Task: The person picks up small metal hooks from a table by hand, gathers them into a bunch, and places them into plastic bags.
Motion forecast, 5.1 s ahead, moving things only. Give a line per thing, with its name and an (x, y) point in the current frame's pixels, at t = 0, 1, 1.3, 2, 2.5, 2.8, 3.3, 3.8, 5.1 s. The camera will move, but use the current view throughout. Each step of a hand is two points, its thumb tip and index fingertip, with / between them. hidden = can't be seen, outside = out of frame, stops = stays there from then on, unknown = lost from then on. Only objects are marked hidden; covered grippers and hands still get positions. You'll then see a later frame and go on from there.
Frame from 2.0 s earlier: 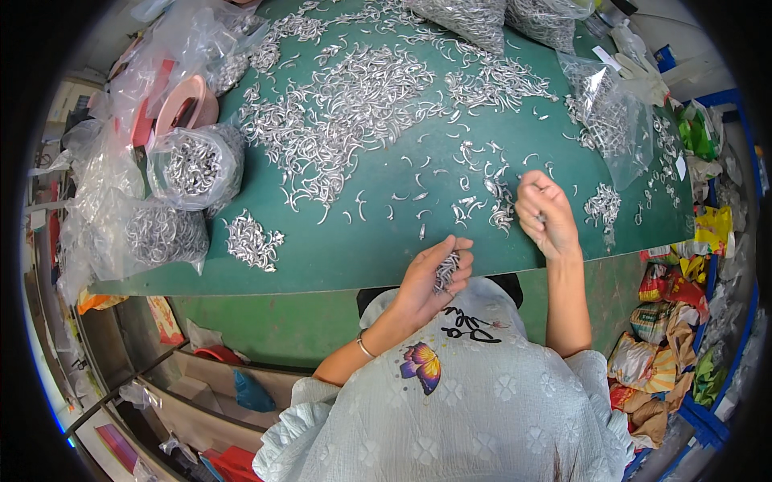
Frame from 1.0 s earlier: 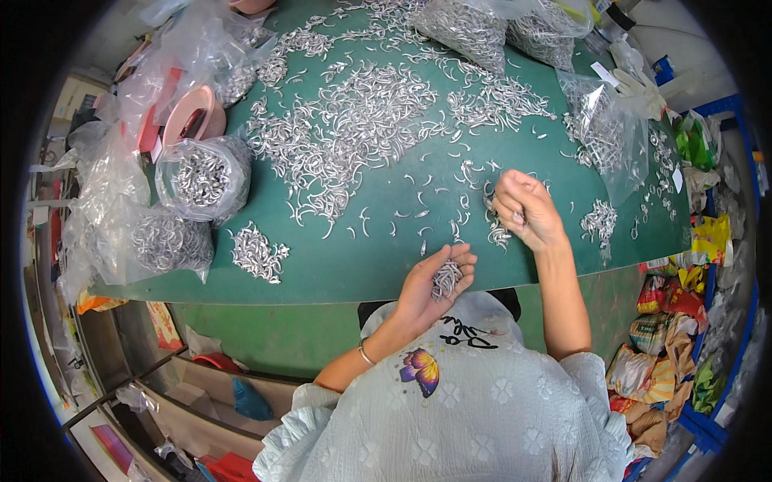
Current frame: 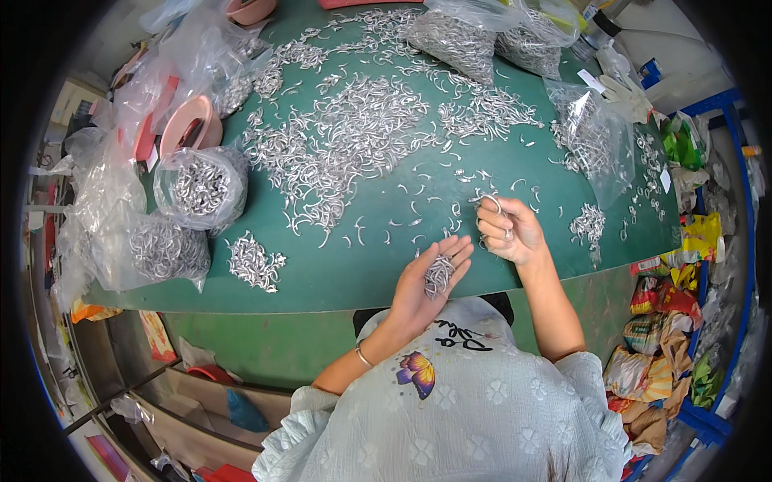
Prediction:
bunch of curved metal hooks: (438, 275) (439, 268) (442, 272) (443, 258) (434, 256) (431, 255) (431, 249) (430, 243) (430, 213)
bunch of curved metal hooks: (504, 227) (511, 234) (488, 245) (495, 226) (503, 217) (504, 213) (519, 179) (512, 187) hidden
left hand: (434, 245)/(456, 238) (423, 235)/(459, 225) (421, 235)/(460, 235) (431, 226)/(461, 224) (419, 222)/(449, 219) (419, 223)/(448, 218) (420, 221)/(443, 214) (417, 215)/(442, 210) (411, 186)/(438, 170)
right hand: (496, 197)/(495, 210) (521, 195)/(517, 204) (456, 244)/(451, 248) (471, 231)/(465, 232) (516, 178)/(513, 183) (513, 175)/(506, 171) (538, 150)/(520, 129) (521, 159)/(496, 147) (532, 142)/(518, 135)

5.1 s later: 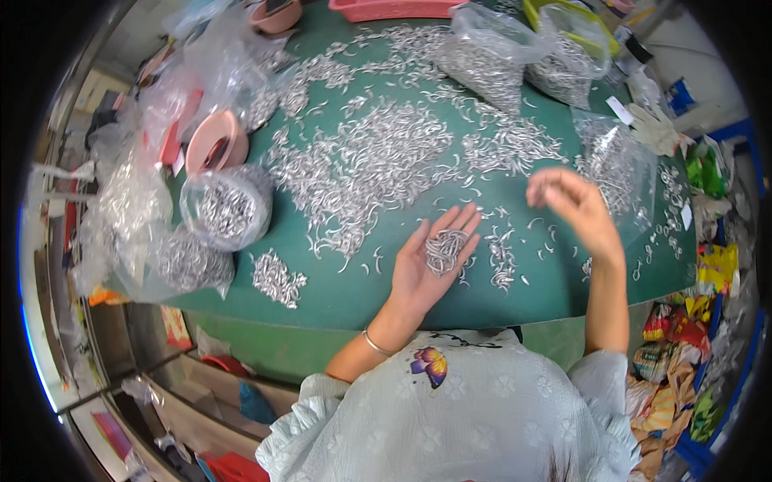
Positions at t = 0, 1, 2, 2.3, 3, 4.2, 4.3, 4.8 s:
bunch of curved metal hooks: (444, 251) (324, 270) (336, 269) (338, 268) (354, 270) (389, 258) stops
left hand: (427, 223)/(454, 208) (305, 245)/(314, 254) (321, 243)/(328, 254) (314, 242)/(329, 243) (342, 240)/(346, 260) (383, 226)/(386, 245) (383, 226)/(386, 245) unknown
right hand: (548, 190)/(535, 180) (510, 261)/(503, 253) (503, 263)/(497, 257) (504, 264)/(497, 256) (543, 220)/(537, 210) (555, 52)/(560, 41) (560, 51)/(563, 42) (581, 37)/(582, 36)

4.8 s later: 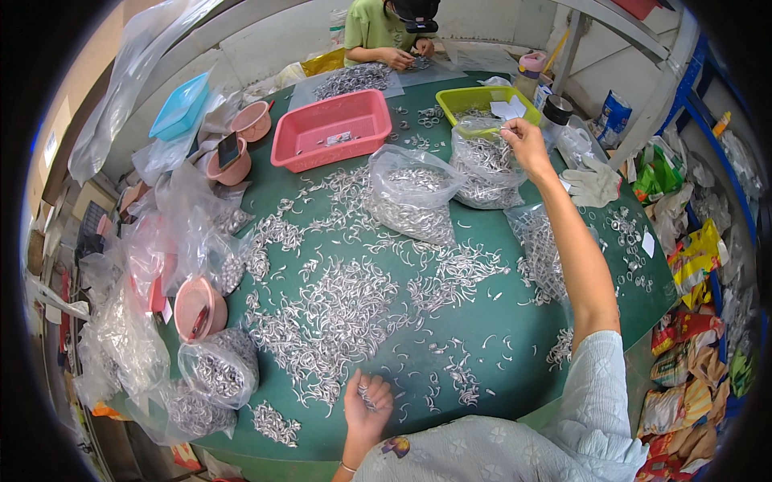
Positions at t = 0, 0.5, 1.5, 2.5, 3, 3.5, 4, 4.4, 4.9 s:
bunch of curved metal hooks: (367, 398) (368, 399) (387, 416) (388, 443) (385, 433) (385, 396) (380, 387) stops
small handful of metal hooks: hidden (488, 148) (487, 349) (427, 409) stops
right hand: (501, 132)/(503, 130) (486, 153)/(488, 147) (488, 333)/(482, 334) (460, 395)/(455, 395) (487, 373)/(485, 369) (514, 152)/(514, 141) (498, 181)/(496, 157) (499, 176)/(497, 155) (488, 178)/(490, 157)

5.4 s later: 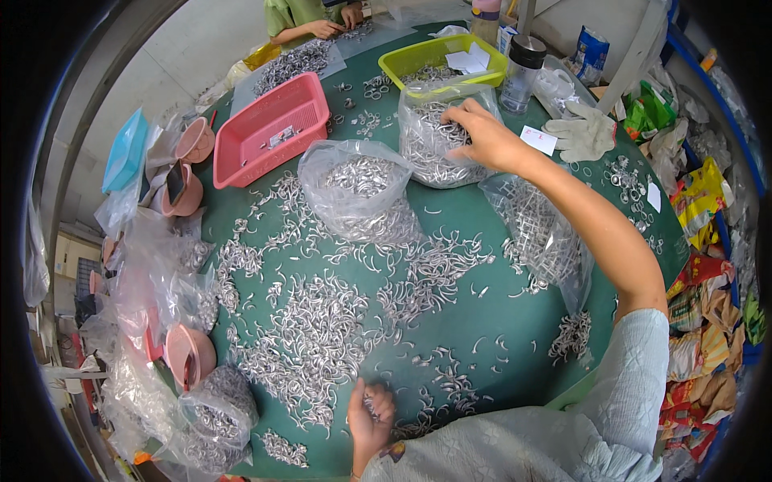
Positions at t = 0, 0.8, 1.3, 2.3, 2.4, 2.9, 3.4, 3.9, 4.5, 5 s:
bunch of curved metal hooks: (372, 407) (369, 404) (370, 404) (370, 404) (371, 404) (373, 409) (382, 437) (389, 443) (398, 451) (408, 448)
small handful of metal hooks: hidden (460, 103) (470, 116) (485, 101) (487, 104) (506, 137) (452, 406) (432, 419) (428, 424) (428, 424)
left hand: (358, 381)/(368, 395) (355, 381)/(365, 394) (356, 380)/(366, 394) (356, 379)/(366, 394) (356, 379)/(367, 394) (357, 382)/(368, 398) (369, 412)/(382, 426) unknown
right hand: (453, 150)/(448, 123) (467, 102)/(463, 104) (456, 126)/(458, 110) (482, 80)/(479, 87) (483, 82)/(480, 89) (504, 118)/(501, 130) (447, 407)/(449, 406) (445, 427)/(439, 420) (481, 386)/(476, 380) (452, 412)/(426, 395)

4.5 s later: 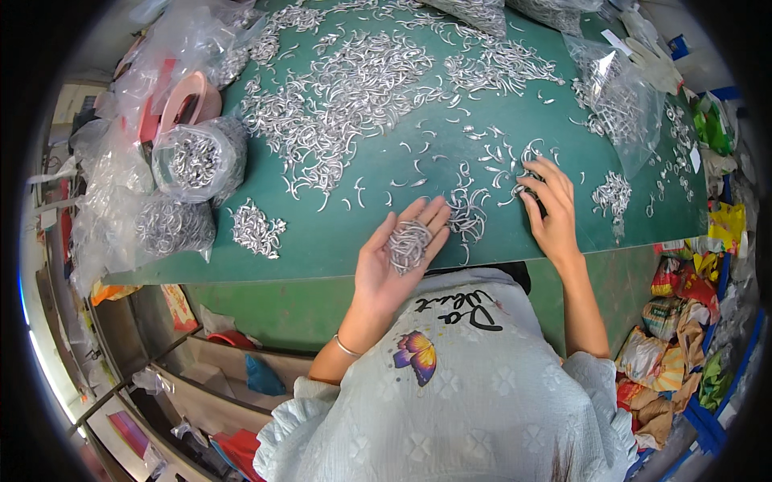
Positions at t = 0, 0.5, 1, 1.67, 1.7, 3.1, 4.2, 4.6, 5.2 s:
bunch of curved metal hooks: (408, 245) (435, 224) (481, 205) (527, 187) (534, 187) hidden hidden hidden hidden
clear plastic bag of metal hooks: (549, 12) (549, 12) (549, 12) (549, 12) (549, 12) outside outside outside outside
left hand: (391, 213)/(422, 198) (409, 186)/(457, 172) (492, 207)/(500, 169) (426, 211)/(435, 193) (426, 208)/(435, 189) outside outside outside outside
right hand: (524, 197)/(523, 184) (507, 186)/(477, 163) (488, 162)/(450, 159) (539, 144)/(532, 167) (547, 146)/(540, 169) outside outside outside outside

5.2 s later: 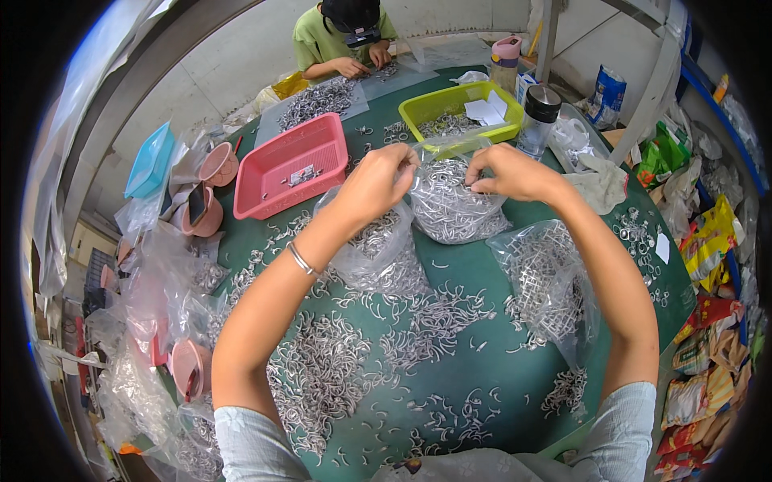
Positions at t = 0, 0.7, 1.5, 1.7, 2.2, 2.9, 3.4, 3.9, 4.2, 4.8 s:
few curved metal hooks: hidden hidden (434, 304) (459, 293) (451, 293) (442, 307) (451, 287) (448, 299) (450, 302) (452, 307)
left hand: (411, 168)/(410, 162) (411, 191)/(411, 183) (420, 291)/(433, 290) (437, 270)/(459, 269) (454, 271)/(465, 265) (444, 285)/(458, 275) (436, 258)/(470, 247) (453, 272)/(465, 262) (456, 280)/(468, 269) (452, 288)/(464, 272)
right hand: (476, 183)/(473, 178) (448, 168)/(438, 167) (472, 165)/(474, 164) (464, 231)/(463, 224) (438, 189)/(429, 175) (477, 159)/(474, 165) (480, 240)/(475, 235) (469, 209)/(449, 176) (448, 181)/(442, 165) (480, 196)/(469, 175)

